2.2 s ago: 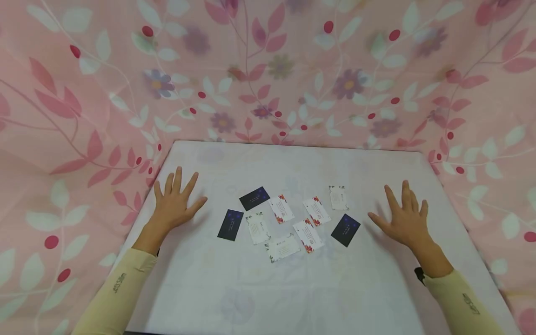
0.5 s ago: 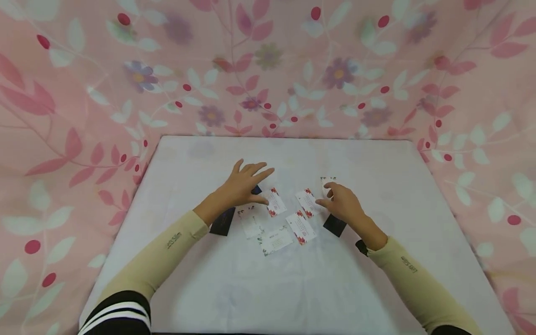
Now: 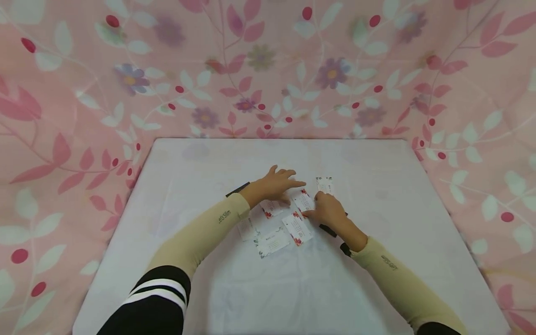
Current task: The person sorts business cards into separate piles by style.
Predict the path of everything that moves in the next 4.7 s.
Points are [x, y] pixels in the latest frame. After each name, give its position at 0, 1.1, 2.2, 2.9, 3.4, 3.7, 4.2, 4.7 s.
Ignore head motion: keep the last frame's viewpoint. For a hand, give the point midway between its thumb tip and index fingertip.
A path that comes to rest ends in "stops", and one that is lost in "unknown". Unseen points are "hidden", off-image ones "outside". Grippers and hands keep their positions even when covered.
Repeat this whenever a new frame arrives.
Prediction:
white business card with red floral corners: [304, 201] [298, 194] [280, 184] [269, 175] [253, 159] [242, 157] [228, 165] [227, 170]
left hand: [297, 195] [290, 191] [265, 185] [256, 177] [240, 161] [229, 159] [216, 167] [214, 171]
right hand: [309, 209] [304, 192] [289, 187] [279, 177] [263, 159] [251, 159] [236, 166] [234, 171]

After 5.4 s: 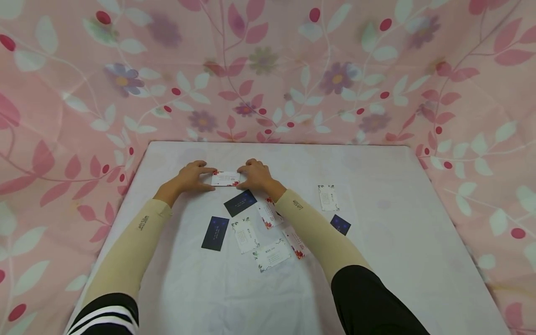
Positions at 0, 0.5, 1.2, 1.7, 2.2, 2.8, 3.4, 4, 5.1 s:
left hand: [211, 179] [212, 179] [212, 179] [210, 177] [203, 180] [196, 197] [209, 207] [244, 196] [262, 204]
right hand: [234, 179] [235, 179] [236, 179] [248, 170] [273, 179] [317, 197] [327, 215] [291, 213] [274, 215]

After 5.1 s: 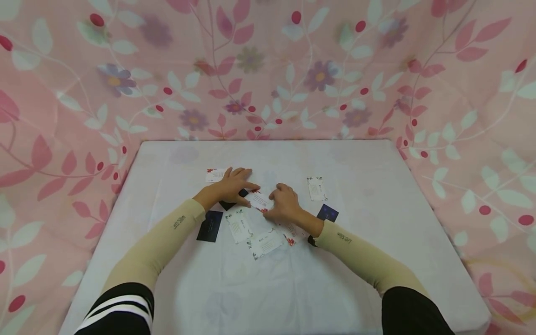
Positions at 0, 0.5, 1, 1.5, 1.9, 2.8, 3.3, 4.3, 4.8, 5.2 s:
white business card with red floral corners: [260, 200] [261, 197] [263, 188] [258, 184] [249, 182] [223, 163] [219, 169] [219, 173] stops
left hand: [254, 197] [253, 196] [253, 188] [246, 186] [239, 183] [211, 164] [207, 170] [207, 175] stops
right hand: [266, 207] [269, 203] [269, 191] [266, 187] [258, 184] [230, 163] [225, 170] stops

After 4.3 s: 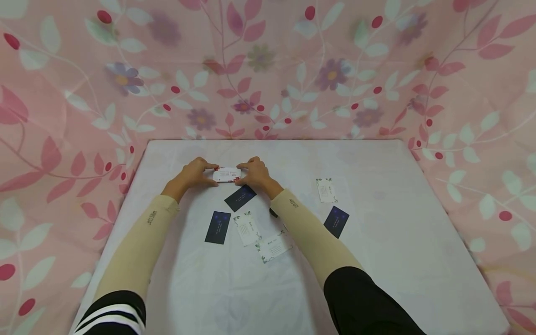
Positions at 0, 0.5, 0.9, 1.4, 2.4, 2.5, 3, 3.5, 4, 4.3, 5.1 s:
right hand: [234, 175] [233, 175] [234, 175] [234, 174] [234, 174] [234, 175] [235, 169] [247, 168] [283, 179] [314, 185] [349, 200]

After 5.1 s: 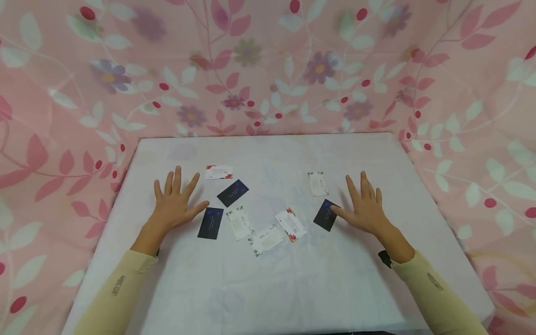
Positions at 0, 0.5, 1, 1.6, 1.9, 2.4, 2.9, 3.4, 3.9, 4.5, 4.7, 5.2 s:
white business card with red floral corners: [291, 224] [291, 224] [291, 224] [288, 217] [288, 218] [289, 219] [287, 218] [284, 209] [277, 196] [262, 188] [256, 185] [245, 181]
left hand: [200, 189] [237, 189] [276, 213] [279, 213] [279, 214] [278, 213] [278, 213] [275, 207] [266, 198] [251, 189] [245, 186] [233, 182]
right hand: [339, 193] [312, 206] [293, 232] [291, 222] [291, 218] [295, 227] [292, 218] [289, 208] [281, 201] [269, 191] [264, 189] [253, 184]

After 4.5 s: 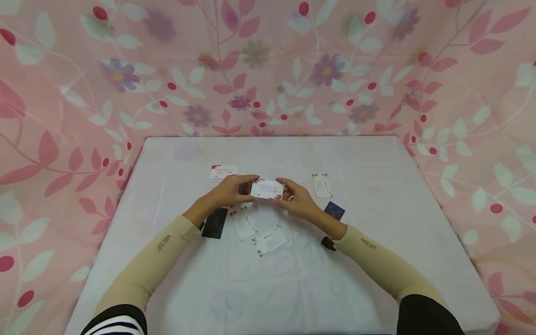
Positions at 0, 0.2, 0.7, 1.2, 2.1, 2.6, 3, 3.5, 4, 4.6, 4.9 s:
white business card with red floral corners: [267, 189] [262, 185] [250, 181] [236, 170] [223, 169] stops
left hand: [256, 189] [250, 186] [239, 182] [224, 171] [211, 170] stops
right hand: [274, 192] [269, 189] [258, 184] [242, 172] [228, 170] [229, 171] [229, 172] [230, 171] [231, 171] [234, 174] [234, 174]

